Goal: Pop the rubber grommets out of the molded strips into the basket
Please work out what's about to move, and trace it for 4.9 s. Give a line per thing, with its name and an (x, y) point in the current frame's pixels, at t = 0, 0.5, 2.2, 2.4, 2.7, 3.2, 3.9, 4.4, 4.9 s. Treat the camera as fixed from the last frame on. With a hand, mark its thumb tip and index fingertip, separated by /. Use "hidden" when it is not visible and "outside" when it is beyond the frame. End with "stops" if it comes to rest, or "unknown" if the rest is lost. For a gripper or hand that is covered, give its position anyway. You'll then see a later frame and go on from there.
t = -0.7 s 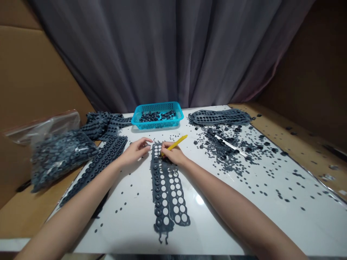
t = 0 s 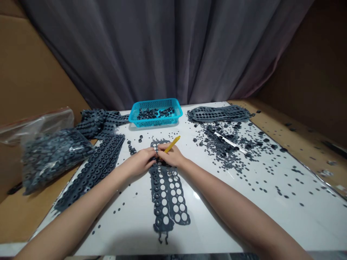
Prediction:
yellow craft knife: (171, 145) (172, 144) (178, 146) (176, 147) (171, 148) (175, 137) (177, 154) (174, 156) (175, 156)
dark perforated rubber strip: (168, 186) (168, 185) (167, 181) stops
left hand: (156, 160)/(158, 161) (145, 136)/(146, 136) (141, 98)/(143, 96) (145, 103)/(145, 101) (151, 163)/(157, 159) (153, 166)/(155, 162) (153, 167)/(157, 163) (156, 166)/(160, 166) (154, 161)/(156, 164)
right hand: (159, 152)/(164, 156) (160, 151)/(164, 155) (168, 140)/(172, 138) (169, 142)/(170, 140) (170, 140)/(167, 140) (166, 132)/(166, 134) (164, 156)/(167, 155) (165, 160)/(167, 157) (167, 160)/(167, 157)

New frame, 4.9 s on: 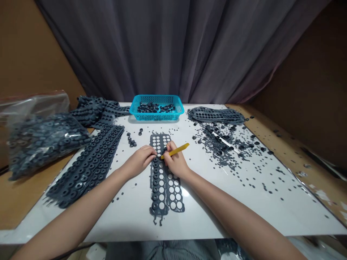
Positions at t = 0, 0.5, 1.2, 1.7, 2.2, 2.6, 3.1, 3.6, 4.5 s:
yellow craft knife: (176, 151) (180, 148) (176, 150) (175, 152) (177, 152) (183, 155) (166, 218) (167, 219) (188, 153)
black rubber grommet: hidden hidden hidden hidden (134, 131) (148, 151) (143, 150) hidden hidden
left hand: (155, 154)/(157, 157) (154, 156)/(159, 154) (155, 159)/(159, 158) (154, 157)/(154, 160) (139, 134)/(139, 137) (149, 148)/(153, 150) (142, 144)/(146, 153) (171, 148)/(170, 148) (156, 162)/(158, 160)
right hand: (167, 154)/(169, 151) (168, 149)/(171, 147) (166, 153)/(167, 151) (166, 155)/(167, 153) (167, 154)/(169, 153) (169, 152)/(172, 152) (159, 219)/(160, 216) (164, 221)/(161, 220) (176, 150)/(165, 155)

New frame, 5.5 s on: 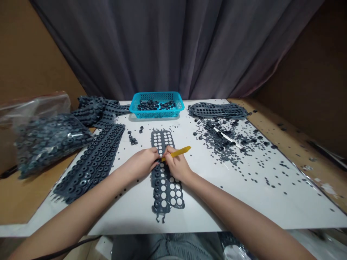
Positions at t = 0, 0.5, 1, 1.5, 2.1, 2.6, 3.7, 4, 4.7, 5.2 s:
yellow craft knife: (177, 153) (176, 154) (182, 155) (174, 166) (175, 167) (213, 137) (177, 159) (178, 159) stops
black rubber grommet: hidden hidden (149, 147) (157, 154) (156, 157) (209, 125) hidden hidden hidden hidden
left hand: (157, 161)/(158, 163) (156, 159)/(156, 164) (150, 145)/(152, 146) (155, 150)/(160, 155) (156, 151)/(154, 165) (158, 212)/(163, 207) (157, 168)/(163, 167) (156, 164)/(156, 169) (151, 149)/(153, 151) (147, 150)/(151, 153)
right hand: (168, 153)/(166, 158) (168, 154)/(166, 159) (168, 150)/(163, 153) (157, 159)/(169, 156) (155, 162)/(168, 157) (205, 128)/(217, 128) (168, 159)/(165, 166) (169, 160)/(166, 165) (169, 159)/(165, 163) (169, 162)/(165, 167)

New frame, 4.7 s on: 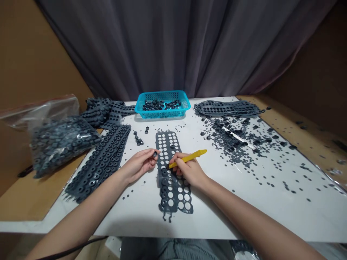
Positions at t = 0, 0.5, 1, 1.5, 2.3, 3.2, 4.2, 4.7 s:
yellow craft knife: (188, 158) (187, 160) (191, 160) (185, 165) (186, 166) (192, 159) (188, 166) (187, 169)
left hand: (157, 150)/(159, 152) (153, 151)/(157, 154) (164, 176)/(165, 171) (162, 173)/(166, 172) (164, 171)/(166, 174) (150, 149)/(154, 156) (163, 182)/(165, 179) (164, 182)/(167, 182)
right hand: (175, 160)/(171, 165) (176, 163)/(172, 169) (178, 163)/(174, 170) (175, 166)/(174, 175) (176, 166)/(176, 175) (178, 160)/(173, 166) (175, 169)/(175, 178) (176, 170)/(178, 180)

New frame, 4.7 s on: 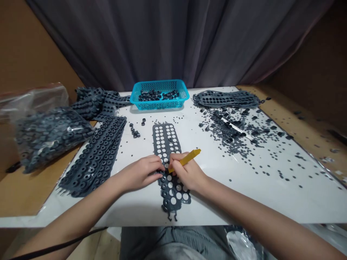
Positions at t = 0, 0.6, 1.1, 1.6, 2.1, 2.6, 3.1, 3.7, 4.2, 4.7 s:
yellow craft knife: (185, 160) (190, 163) (193, 200) (181, 214) (193, 165) (192, 181) (191, 178) (194, 177) (194, 181) (194, 184)
handful of black rubber grommets: hidden (136, 145) (148, 154) (147, 155) hidden hidden hidden hidden hidden hidden
left hand: (162, 174)/(165, 174) (148, 147)/(147, 149) (151, 149)/(155, 152) (146, 151)/(154, 151) (155, 156)/(161, 154) (162, 182)/(167, 179) (159, 164)/(159, 168) (162, 188)/(166, 184) (161, 189)/(167, 185) (160, 181)/(162, 188)
right hand: (173, 162)/(176, 171) (177, 165)/(174, 172) (170, 191)/(161, 188) (166, 214)/(171, 213) (177, 159)/(173, 171) (170, 171)/(179, 180) (171, 169)/(179, 178) (170, 175)/(180, 186) (168, 175)/(183, 189) (169, 179)/(182, 189)

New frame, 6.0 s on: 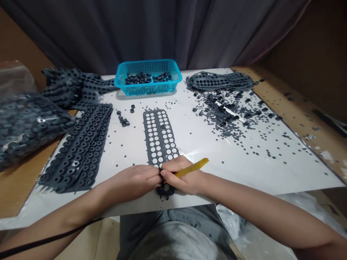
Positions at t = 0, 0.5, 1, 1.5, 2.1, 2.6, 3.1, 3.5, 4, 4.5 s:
yellow craft knife: (188, 170) (188, 170) (183, 171) (190, 163) (232, 119) (190, 163) (190, 165) (187, 172) (203, 157) (198, 146)
handful of black rubber grommets: hidden (144, 166) (153, 158) (155, 152) (149, 155) (156, 154) (157, 154) (158, 157) (153, 154) (153, 151)
left hand: (157, 182)/(155, 185) (153, 170)/(154, 170) (154, 150)/(155, 160) (156, 147)/(155, 161) (152, 145)/(160, 152) (158, 150)/(160, 159) (156, 151)/(160, 158) (158, 152)/(157, 161) (155, 149)/(152, 156) (153, 147)/(152, 155)
right hand: (163, 173)/(177, 179) (163, 173)/(179, 179) (159, 162)/(165, 161) (161, 152)/(170, 150) (218, 107)/(230, 102) (159, 160)/(170, 151) (162, 157)/(172, 155) (164, 157)/(169, 164) (169, 143)/(181, 144) (177, 132)/(186, 128)

